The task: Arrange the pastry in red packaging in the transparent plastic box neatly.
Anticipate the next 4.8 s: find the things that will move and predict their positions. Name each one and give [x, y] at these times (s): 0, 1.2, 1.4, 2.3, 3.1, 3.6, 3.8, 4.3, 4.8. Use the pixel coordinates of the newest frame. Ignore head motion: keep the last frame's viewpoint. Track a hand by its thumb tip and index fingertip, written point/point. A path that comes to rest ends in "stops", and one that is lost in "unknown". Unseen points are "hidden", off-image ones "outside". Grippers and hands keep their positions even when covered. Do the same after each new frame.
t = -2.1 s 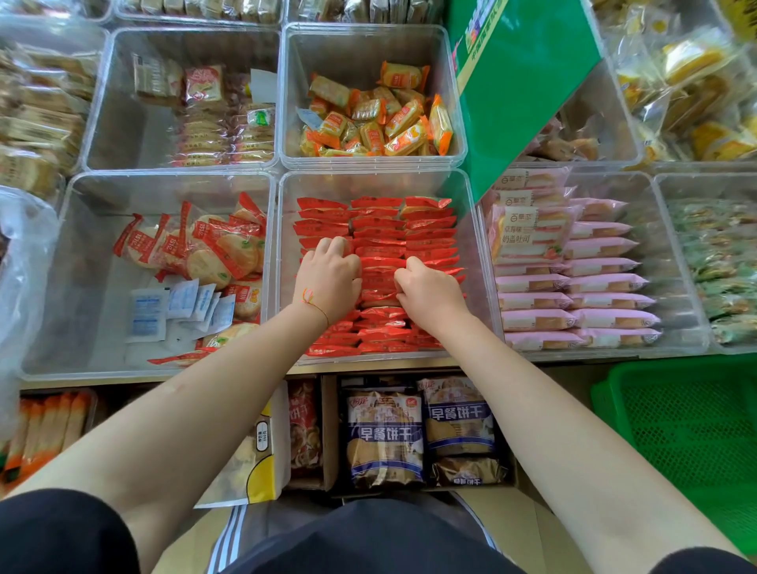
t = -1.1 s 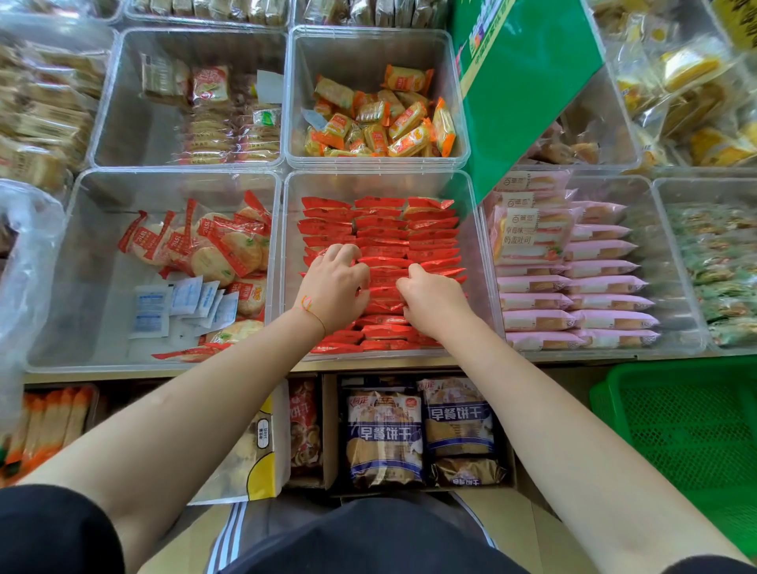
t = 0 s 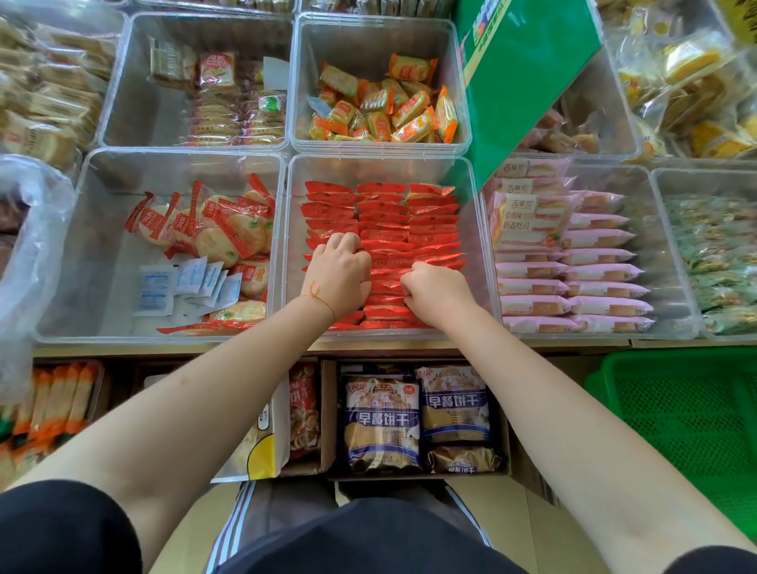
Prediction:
left hand: [367, 279]/[361, 277] [370, 287]/[369, 291] [369, 285]/[370, 290] [378, 321]/[371, 317] [377, 303]/[374, 303] [379, 277]/[371, 266] [383, 290]/[373, 257] [330, 232]/[311, 179] [329, 221]/[301, 176]
right hand: [411, 286]/[409, 289] [400, 300]/[392, 301] [406, 293]/[395, 297] [407, 320]/[402, 326] [419, 304]/[410, 309] [404, 278]/[405, 274] [388, 300]/[384, 264] [419, 242]/[429, 207] [423, 210]/[430, 207]

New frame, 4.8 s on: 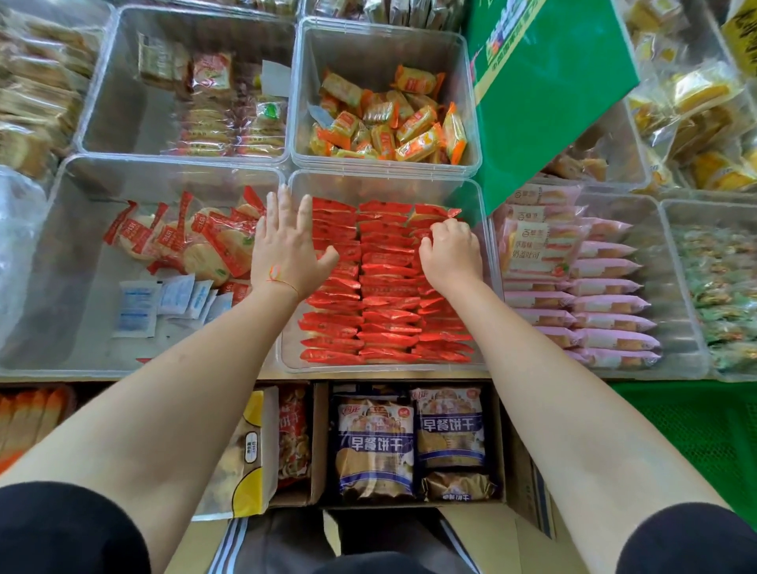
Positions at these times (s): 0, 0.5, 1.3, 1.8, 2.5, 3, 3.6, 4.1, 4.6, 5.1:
red pastry packet: [435, 213] [428, 207] [427, 212] [429, 209] [427, 212] [421, 214] [427, 210] [426, 211] [422, 209] [418, 214]
left hand: [331, 243]/[302, 194] [332, 246]/[303, 197] [331, 247]/[305, 198] [332, 246]/[306, 198] [331, 247]/[306, 202] [333, 246]/[307, 202] [332, 247]/[306, 203] [331, 247]/[305, 207] [331, 247]/[306, 210] [331, 247]/[304, 215]
right hand: [429, 233]/[435, 230] [440, 213]/[437, 209] [446, 219]/[439, 216] [448, 209]/[442, 209] [448, 206]/[444, 211] [427, 206]/[428, 207] [456, 208]/[449, 204] [457, 208]/[447, 205] [432, 200]/[443, 202] [443, 208]/[433, 207]

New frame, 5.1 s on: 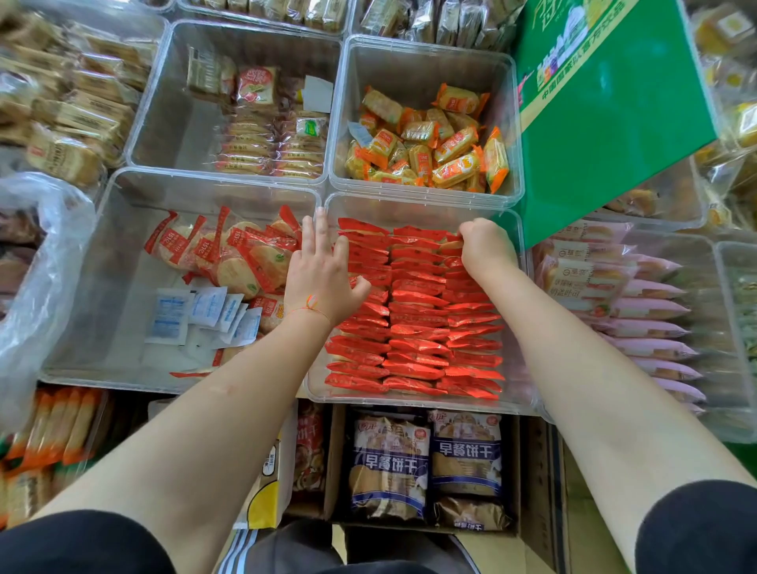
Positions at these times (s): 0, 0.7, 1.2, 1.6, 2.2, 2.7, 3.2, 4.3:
red pastry packet: [453, 241] [458, 237] [459, 236] [458, 235] [467, 233] stops
left hand: [363, 273]/[338, 238] [362, 273]/[338, 242] [362, 273]/[338, 245] [363, 272]/[338, 245] [361, 273]/[337, 245] [361, 272]/[337, 245] [362, 275]/[340, 244] [447, 356]/[430, 329]
right hand: [479, 237]/[468, 234] [482, 238]/[475, 240] [482, 240]/[474, 238] [479, 237]/[475, 238] [473, 257]/[466, 249] [485, 247]/[478, 244] [484, 269]/[477, 263] [485, 276]/[476, 268]

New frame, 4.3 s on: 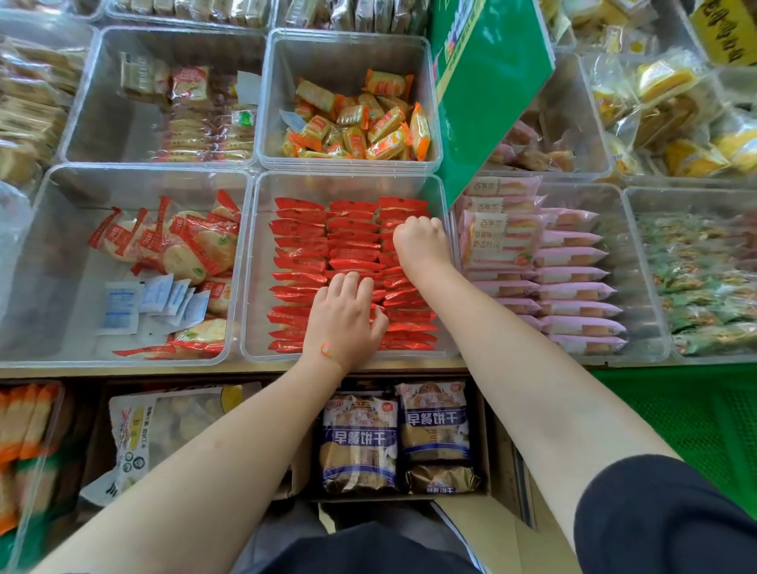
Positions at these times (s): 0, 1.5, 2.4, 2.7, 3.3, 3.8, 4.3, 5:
left hand: [377, 308]/[364, 289] [373, 308]/[363, 303] [372, 307]/[361, 305] [372, 307]/[360, 307] [373, 308]/[360, 313] [374, 308]/[361, 312] [398, 309]/[386, 302] [396, 300]/[393, 300]
right hand: [414, 236]/[407, 232] [426, 257]/[414, 259] [423, 267]/[411, 265] [412, 272]/[411, 275] [407, 292]/[412, 288] [421, 304]/[418, 302] [425, 299]/[415, 298] [445, 304]/[427, 303]

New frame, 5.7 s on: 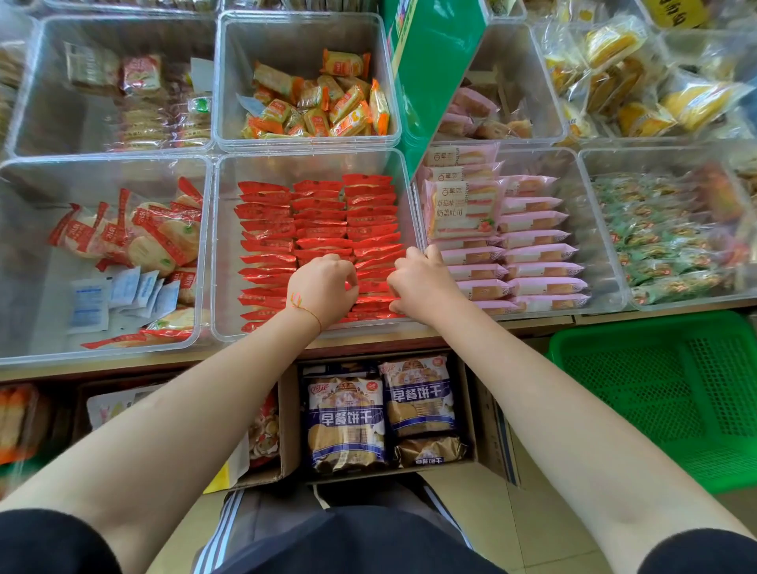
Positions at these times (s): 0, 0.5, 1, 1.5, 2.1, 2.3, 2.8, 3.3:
left hand: [353, 281]/[352, 284] [362, 282]/[362, 285] [348, 297]/[347, 298] [342, 300]/[342, 301] [372, 304]/[371, 308] [379, 306]/[374, 310] [330, 291]/[316, 317] [321, 299]/[320, 310]
right hand: [392, 296]/[398, 289] [414, 275]/[401, 282] [411, 280]/[403, 294] [408, 289]/[405, 302] [414, 283]/[405, 288] [414, 280]/[407, 290] [377, 313]/[375, 316] [373, 291]/[371, 295]

